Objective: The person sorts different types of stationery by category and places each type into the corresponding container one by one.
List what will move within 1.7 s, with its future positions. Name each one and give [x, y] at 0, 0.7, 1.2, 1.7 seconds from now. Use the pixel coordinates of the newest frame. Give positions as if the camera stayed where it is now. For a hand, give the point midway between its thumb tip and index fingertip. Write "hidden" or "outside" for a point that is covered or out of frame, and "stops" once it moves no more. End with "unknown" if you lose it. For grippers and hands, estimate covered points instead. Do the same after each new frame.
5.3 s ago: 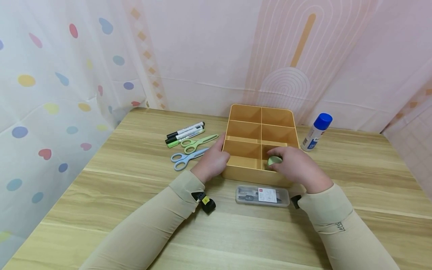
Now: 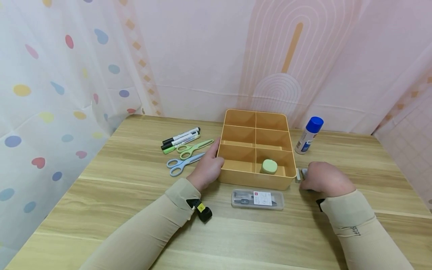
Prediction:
right hand: [298, 186] [295, 175] [296, 165] [291, 150]

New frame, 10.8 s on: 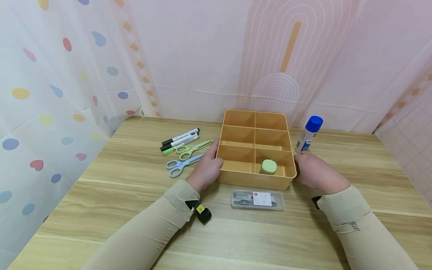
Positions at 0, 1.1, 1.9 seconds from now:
pale green eraser: hidden [300, 149] [296, 141]
right hand: [280, 168] [288, 149] [285, 140]

